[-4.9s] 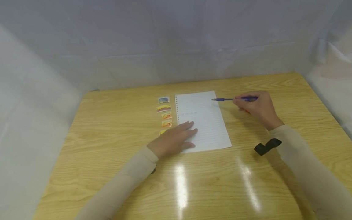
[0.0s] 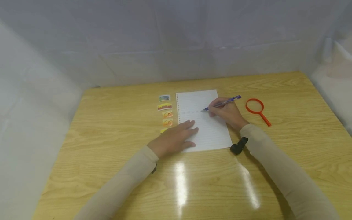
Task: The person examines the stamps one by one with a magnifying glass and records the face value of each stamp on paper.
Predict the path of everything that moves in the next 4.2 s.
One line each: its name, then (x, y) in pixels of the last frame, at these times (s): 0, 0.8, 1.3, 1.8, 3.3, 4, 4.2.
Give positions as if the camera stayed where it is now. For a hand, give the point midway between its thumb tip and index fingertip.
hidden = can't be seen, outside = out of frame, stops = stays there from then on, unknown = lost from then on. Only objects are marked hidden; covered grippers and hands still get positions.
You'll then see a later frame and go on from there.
blue ballpoint pen: (221, 104) (222, 104) (222, 103) (222, 103) (223, 103) (232, 98) (235, 97)
right hand: (204, 108) (204, 108) (204, 108) (205, 108) (205, 107) (212, 100) (214, 99)

